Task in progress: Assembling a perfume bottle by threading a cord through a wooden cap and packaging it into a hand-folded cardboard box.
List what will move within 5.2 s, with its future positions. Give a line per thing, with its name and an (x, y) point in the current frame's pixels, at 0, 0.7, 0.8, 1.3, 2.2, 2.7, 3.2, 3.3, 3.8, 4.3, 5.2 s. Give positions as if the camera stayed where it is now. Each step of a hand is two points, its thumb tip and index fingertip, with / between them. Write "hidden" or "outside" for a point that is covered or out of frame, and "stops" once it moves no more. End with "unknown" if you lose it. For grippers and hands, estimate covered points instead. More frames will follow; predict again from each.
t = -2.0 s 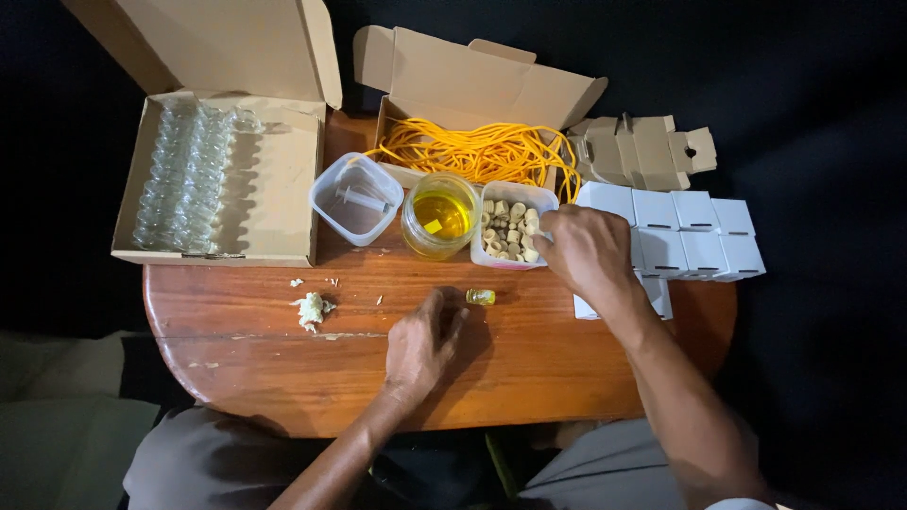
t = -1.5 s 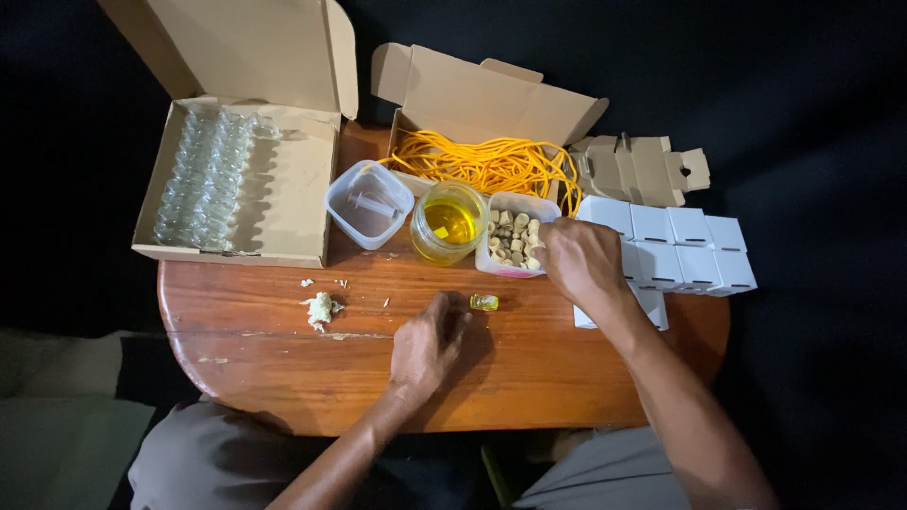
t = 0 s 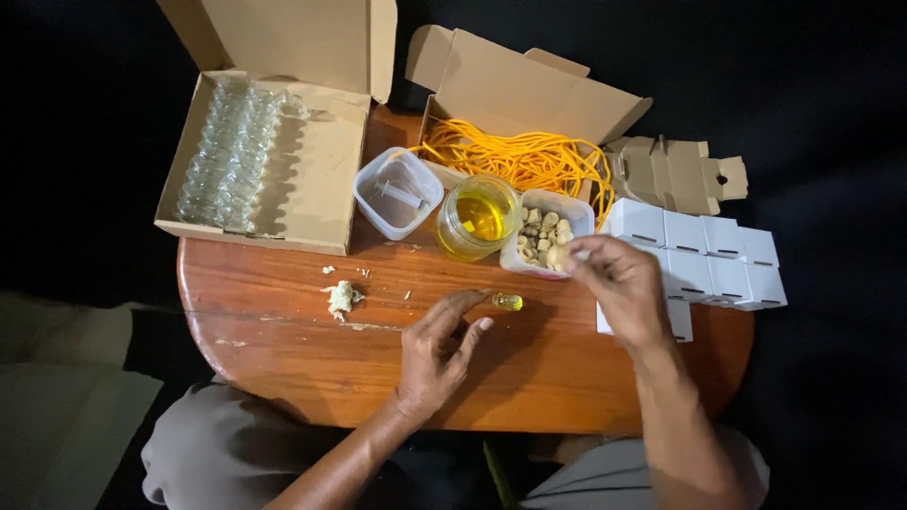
wooden bottle cap: hidden hidden hidden (506, 302) (485, 316) (480, 309) (484, 310) (485, 310) (491, 315) (508, 339) (506, 351)
orange cord: hidden hidden hidden hidden hidden hidden (429, 150) (430, 149) (639, 56) (630, 319) (626, 374)
left hand: (489, 319)/(486, 294) (485, 314)/(488, 299) (483, 313)/(487, 299) (494, 326)/(491, 293) (496, 323)/(490, 308) (488, 317)/(482, 307) (492, 318)/(487, 306) (493, 318)/(488, 304) (495, 325)/(494, 305) (514, 352)/(517, 327) (507, 355)/(517, 342)
right hand: (562, 261)/(562, 247) (542, 224)/(532, 214) (544, 225)/(531, 212) (513, 308)/(495, 296) (555, 175)/(538, 158) (492, 172)/(489, 161) (433, 155)/(433, 145) (434, 157)/(432, 150) (648, 33)/(649, 25) (642, 325)/(631, 312) (531, 350)/(522, 328)

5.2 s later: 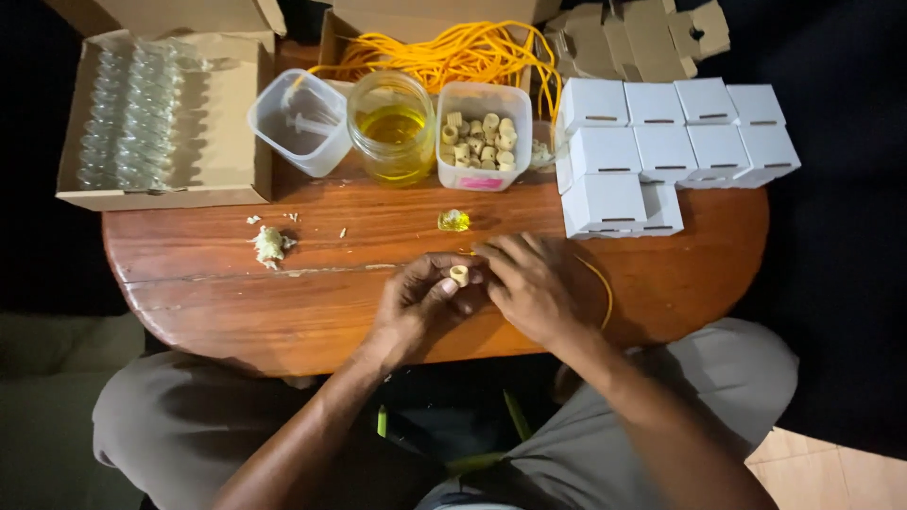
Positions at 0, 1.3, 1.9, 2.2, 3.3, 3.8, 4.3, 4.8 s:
wooden bottle cap: (459, 275) (470, 287) (470, 289) (465, 289) (470, 297) (470, 296) (477, 294) (478, 290)
orange cord: (601, 279) (485, 288) hidden hidden (511, 355) (500, 331) stops
left hand: (459, 278)/(470, 264) (491, 298)/(480, 283) (484, 298)/(475, 280) (476, 300)/(466, 281) (482, 303)/(475, 290) (482, 305)/(468, 286) (484, 299)/(477, 287) (468, 299)/(468, 299)
right hand: (493, 272)/(477, 248) (493, 283)/(484, 284) (489, 285)/(485, 295) (490, 288)/(476, 285) (489, 289)/(483, 297) (476, 294)/(473, 298) (476, 302)/(481, 293) (479, 299)/(486, 287)

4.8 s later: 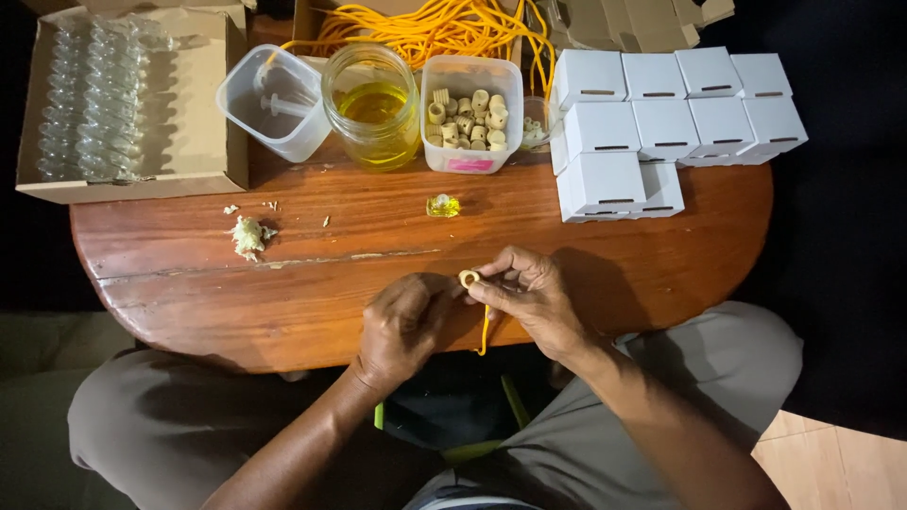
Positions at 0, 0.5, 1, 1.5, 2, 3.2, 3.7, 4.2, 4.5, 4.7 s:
wooden bottle cap: (469, 279) (517, 241) (538, 219) (505, 252) (470, 246) (454, 263) (449, 253) (466, 248) (466, 246) hidden
orange cord: (486, 323) (531, 281) (517, 228) (542, 295) (497, 262) (474, 263) (462, 295) (469, 288) (474, 285) (467, 276)
left hand: (458, 290)/(457, 290) (407, 276)/(397, 256) (309, 268)/(305, 271) (492, 286)/(483, 246) (478, 256)/(467, 242) (463, 265)/(464, 259) (456, 259)/(453, 248) (433, 245)/(433, 235) (457, 261)/(443, 235) (439, 262)/(435, 240)
right hand: (470, 289)/(477, 276) (519, 246)/(528, 236) (539, 222)/(550, 215) (506, 258)/(508, 240) (460, 288)/(456, 243) (468, 288)/(453, 232) (456, 260)/(443, 237) (461, 257)/(458, 235) (469, 258)/(461, 218) (452, 276)/(441, 230)

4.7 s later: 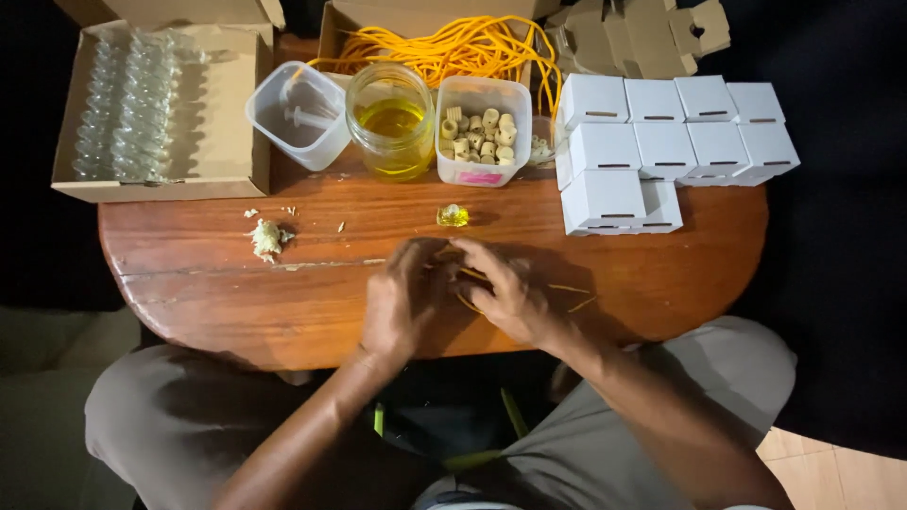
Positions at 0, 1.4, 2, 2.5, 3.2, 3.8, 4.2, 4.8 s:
orange cord: (475, 283) (495, 296) (412, 258) (399, 255) (399, 253) (400, 254) (401, 254) (398, 245)
left hand: (449, 269)/(446, 248) (486, 303)/(486, 284) (496, 302)/(490, 296) (472, 280)/(470, 271) (471, 272)/(465, 274) (476, 280)/(474, 279) (482, 286)/(484, 277) (471, 278)/(479, 266)
right hand: (461, 283)/(452, 238) (534, 299)/(535, 301) (497, 298)/(499, 290) (508, 267)/(505, 265) (497, 274)/(484, 267) (494, 267)/(489, 269) (491, 267)/(492, 273) unknown

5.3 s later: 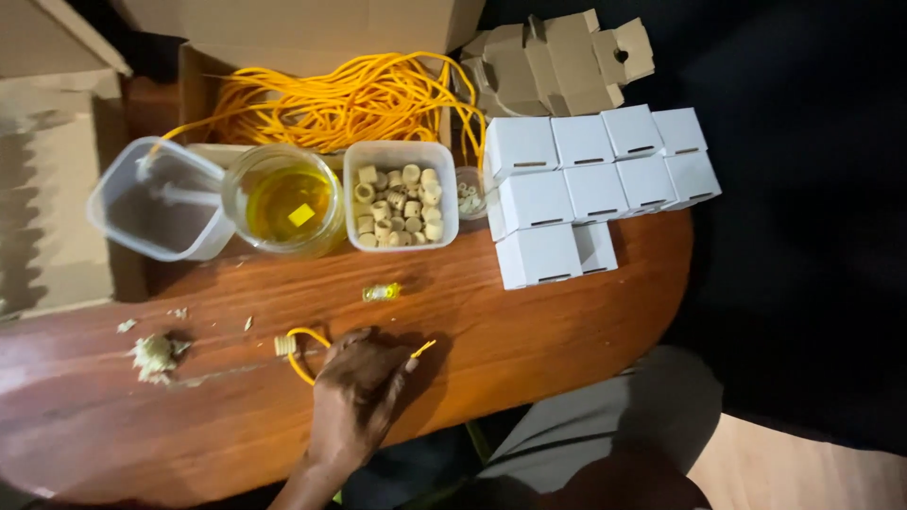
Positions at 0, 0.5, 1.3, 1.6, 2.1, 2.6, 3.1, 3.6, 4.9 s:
small wooden bead: hidden hidden hidden hidden hidden (458, 317) (445, 322) (443, 327) (436, 328)
left hand: (412, 360)/(414, 355) (417, 365)/(427, 350) (420, 360)/(435, 338) (408, 361)/(421, 336) (405, 358)/(407, 365) (416, 360)/(414, 364) (414, 359)/(418, 356) (412, 356)/(414, 353) (419, 366)/(419, 358)
right hand: outside/(413, 474) (433, 195)/(421, 209) (435, 196)/(443, 219) (434, 207)/(438, 220) (414, 205)/(421, 217) (463, 323)/(459, 311) (451, 328)/(446, 314) (446, 332)/(443, 317) (438, 332)/(436, 318)

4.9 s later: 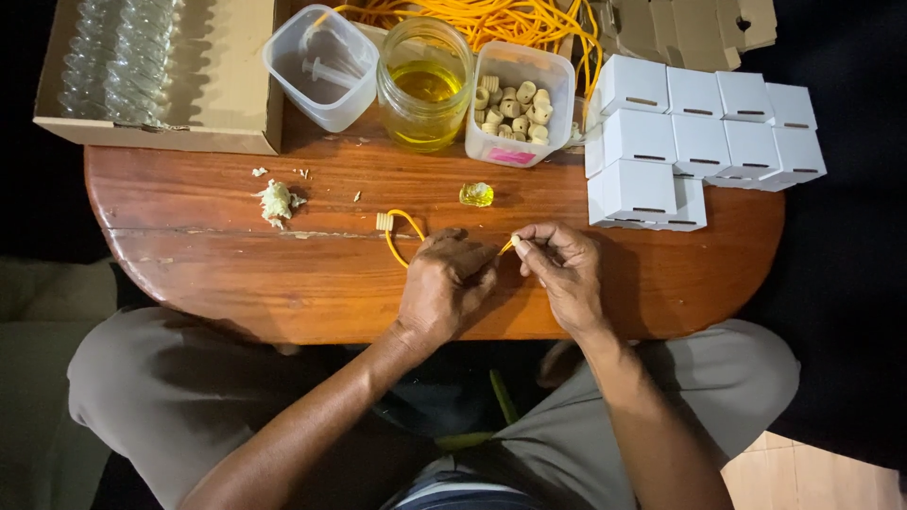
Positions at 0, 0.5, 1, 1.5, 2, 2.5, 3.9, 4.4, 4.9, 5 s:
wooden bottle cap: (384, 221) (384, 221) (384, 221) (384, 221) hidden hidden (494, 270) (494, 267) (514, 228) (512, 234)
orange cord: (417, 228) (416, 230) (417, 231) (418, 229) (565, 241) (555, 240) (590, 263) (527, 283) (555, 236) (551, 243)
small wooden bead: (516, 239) (514, 242) (506, 250) (492, 243) (472, 233) hidden (518, 275) (527, 249) (534, 226) (531, 233)
left hand: (498, 263)/(499, 256) (494, 263)/(497, 251) (494, 263)/(494, 253) (508, 281)/(507, 257) (475, 241)/(478, 228) (488, 265)/(494, 241) (526, 283)/(517, 267) (506, 265)/(496, 235) (487, 215)/(478, 184) (486, 219)/(483, 197)
right hand: (517, 243)/(517, 231) (515, 247)/(513, 237) (507, 254)/(507, 243) (512, 259)/(513, 258) (659, 256)/(659, 254) (638, 237)/(661, 202) (523, 281)/(508, 274) (503, 278)/(496, 256) (519, 241)/(511, 221) (518, 243)/(509, 219)

